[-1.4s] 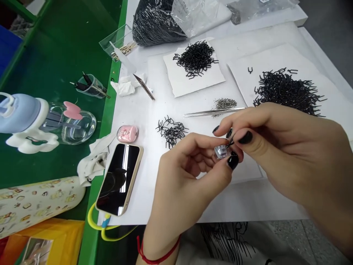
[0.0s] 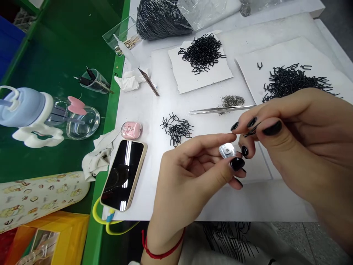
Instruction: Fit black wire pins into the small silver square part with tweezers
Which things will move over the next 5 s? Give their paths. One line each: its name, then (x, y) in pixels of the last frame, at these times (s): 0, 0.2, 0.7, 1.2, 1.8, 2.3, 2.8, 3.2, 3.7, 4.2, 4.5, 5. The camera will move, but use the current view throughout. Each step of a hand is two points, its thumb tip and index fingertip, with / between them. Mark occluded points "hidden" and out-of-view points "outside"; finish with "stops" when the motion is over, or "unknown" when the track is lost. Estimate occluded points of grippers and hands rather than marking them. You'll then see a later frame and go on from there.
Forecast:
small silver square part: (227, 150) (229, 155) (232, 153) (235, 154) (233, 156) (232, 156) (232, 158) (227, 159) (225, 159) (233, 158) (231, 159) (225, 159)
black forked wire pin: (250, 133) (252, 133) (248, 141) (248, 146) (243, 148) (242, 149) (241, 150) (237, 149) (235, 149) (241, 147) stops
left hand: (241, 160)/(244, 140) (249, 167)/(242, 151) (243, 168)/(244, 144) (246, 168)/(245, 149) (242, 166)/(244, 158) (243, 168)/(243, 159) (242, 169)/(242, 164) (242, 170)/(235, 166) (239, 169)/(230, 166) (246, 172)/(243, 159) (243, 166)/(242, 157) (232, 161)/(241, 157)
right hand: (262, 128)/(254, 134) (260, 128)/(253, 133) (254, 138)/(249, 146) (253, 140)/(250, 153) (255, 140)/(250, 155) (243, 145)/(245, 158) (240, 147)/(244, 161) (238, 148)/(240, 161) (234, 144)/(233, 161) (278, 121)/(273, 134) (255, 140)/(252, 141) (251, 135)/(250, 154)

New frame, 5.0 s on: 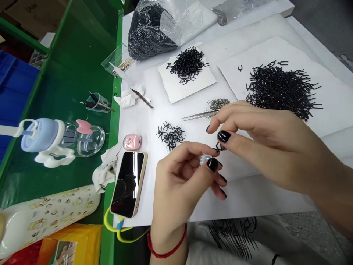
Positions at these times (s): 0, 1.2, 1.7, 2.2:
small silver square part: (206, 160) (210, 160) (215, 167) (214, 168)
black forked wire pin: (220, 147) (242, 128) hidden hidden
left hand: (213, 160)/(217, 156) (222, 158)/(223, 156) (240, 179)/(231, 165) (234, 181)/(227, 167)
right hand: (225, 136)/(225, 152) (249, 117)/(251, 130) (223, 109)/(217, 111) (214, 105)/(197, 105)

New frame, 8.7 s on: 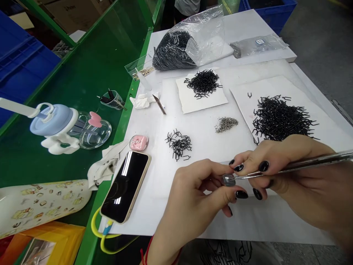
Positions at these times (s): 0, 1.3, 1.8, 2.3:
long silver tweezers: (295, 166) (283, 174) stops
left hand: (244, 189)/(237, 180) (242, 195)/(235, 180) (241, 194)/(235, 180) (237, 194)/(234, 178)
right hand: (260, 181)/(269, 181) (264, 191)/(272, 179) (262, 197)/(269, 181) (266, 194)/(271, 178)

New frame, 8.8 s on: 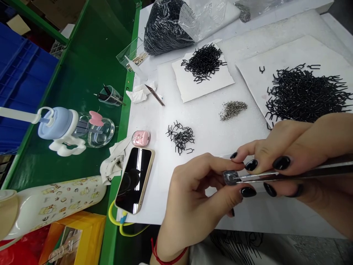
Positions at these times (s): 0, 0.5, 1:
long silver tweezers: (299, 173) (295, 175) (291, 176)

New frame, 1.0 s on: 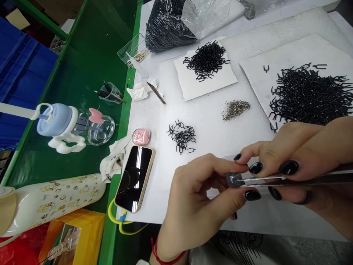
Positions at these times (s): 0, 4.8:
left hand: (248, 193)/(249, 176) (252, 189)/(241, 171)
right hand: (246, 226)/(240, 182) (279, 182)/(289, 180)

